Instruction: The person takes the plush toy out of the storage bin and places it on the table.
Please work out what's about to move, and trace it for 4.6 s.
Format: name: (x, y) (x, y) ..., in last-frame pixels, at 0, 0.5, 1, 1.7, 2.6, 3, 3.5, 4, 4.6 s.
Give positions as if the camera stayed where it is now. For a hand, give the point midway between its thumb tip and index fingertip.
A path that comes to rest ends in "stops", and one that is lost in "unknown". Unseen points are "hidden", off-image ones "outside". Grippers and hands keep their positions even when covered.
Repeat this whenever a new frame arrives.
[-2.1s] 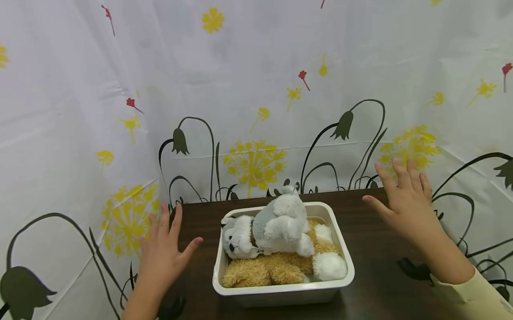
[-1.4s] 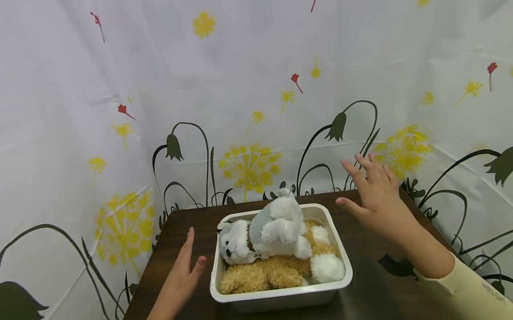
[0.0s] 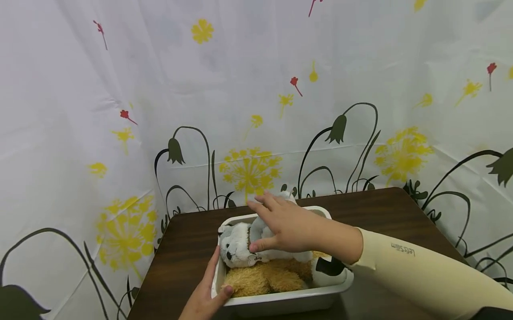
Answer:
white plastic storage bin: (282, 265) (281, 265) (282, 265) (287, 254) (287, 244) (288, 240) (289, 236) (288, 234) (289, 230)
grey and white plush husky: (267, 235) (264, 234) (265, 235) (358, 121) (403, 142) (407, 157) (406, 173) (394, 184) (389, 183)
left hand: (217, 260) (216, 264) (218, 268) (226, 259) (231, 244) (232, 242) (234, 238) (233, 237) (235, 231)
right hand: (239, 223) (257, 231) (261, 231) (343, 138) (388, 145) (392, 157) (393, 173) (386, 190) (379, 188)

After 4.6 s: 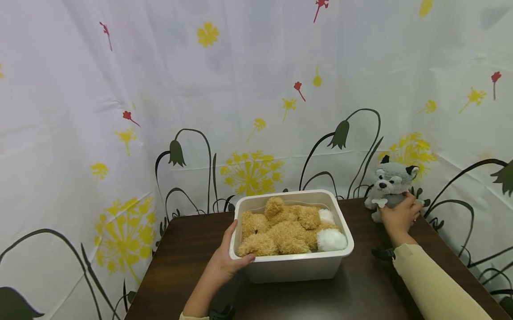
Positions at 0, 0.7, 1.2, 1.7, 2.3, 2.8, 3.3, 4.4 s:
golden brown teddy bear: (285, 216) (285, 216) (285, 216) (285, 216) (285, 216) (271, 214) (270, 213) (264, 217)
right hand: (381, 194) (378, 183) (329, 161) (299, 161) (272, 189) (268, 208) (268, 217) (265, 208)

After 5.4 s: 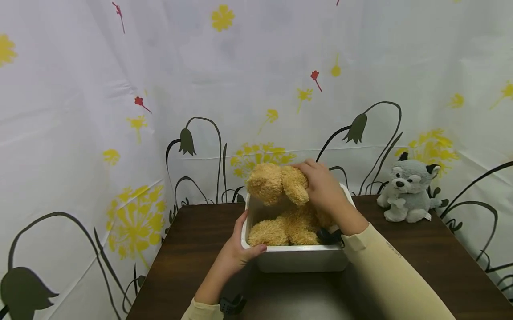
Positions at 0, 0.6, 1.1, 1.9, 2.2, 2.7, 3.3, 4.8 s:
golden brown teddy bear: (295, 188) (338, 160) (402, 157) (456, 202) (459, 218) (457, 228) stops
right hand: (292, 172) (337, 154) (397, 155) (469, 201) (470, 218) (457, 229) (446, 231) unknown

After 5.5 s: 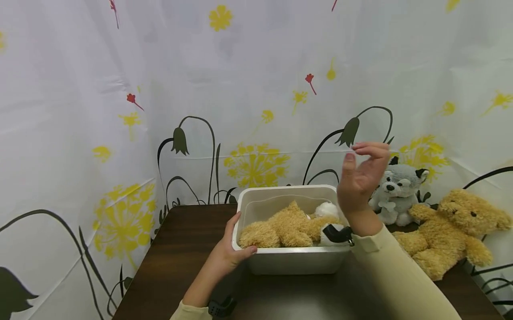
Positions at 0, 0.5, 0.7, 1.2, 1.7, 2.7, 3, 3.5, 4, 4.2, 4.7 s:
golden brown teddy bear: (286, 228) (286, 228) (286, 228) (286, 228) (276, 233) (287, 187) (296, 177) (309, 179) (364, 150) (362, 157) (407, 149)
right hand: (341, 151) (256, 167) (240, 194) (249, 228) (263, 238) (270, 170) (289, 157) (311, 152) (376, 132) (370, 136) (417, 135)

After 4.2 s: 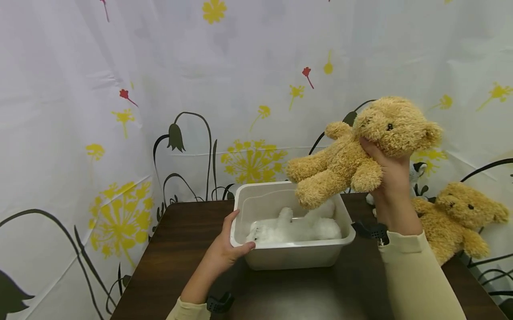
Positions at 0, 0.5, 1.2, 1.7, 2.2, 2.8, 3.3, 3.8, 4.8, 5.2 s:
white plastic storage bin: (292, 225) (291, 225) (292, 225) (289, 225) (267, 221) (258, 222) stops
golden brown teddy bear: (361, 153) (406, 144) (407, 157) (388, 164) (357, 175) (342, 186) (341, 187) (342, 191) stops
left hand: (237, 226) (238, 227) (238, 226) (236, 225) (215, 223) (206, 223) stops
right hand: (368, 130) (416, 129) (416, 145) (389, 148) (354, 157) (336, 170) (336, 174) (331, 192) (337, 197) (334, 194)

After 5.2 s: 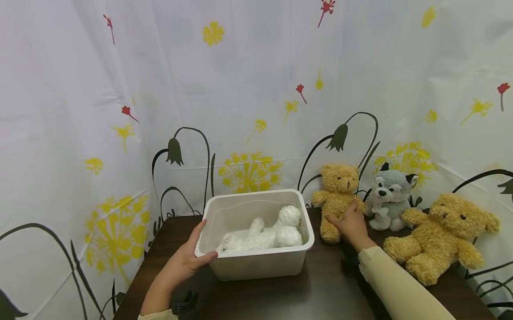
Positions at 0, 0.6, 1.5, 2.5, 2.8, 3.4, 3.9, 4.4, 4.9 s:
white plastic storage bin: (256, 235) (255, 235) (255, 235) (255, 234) (255, 234) (255, 235) (254, 235) (234, 232) (214, 231)
white teddy bear: (261, 237) (261, 237) (261, 237) (257, 237) (256, 236) (252, 214) (287, 149) (311, 146) (299, 180)
left hand: (203, 235) (202, 234) (203, 235) (204, 235) (204, 235) (205, 234) (202, 234) (184, 232) (164, 234)

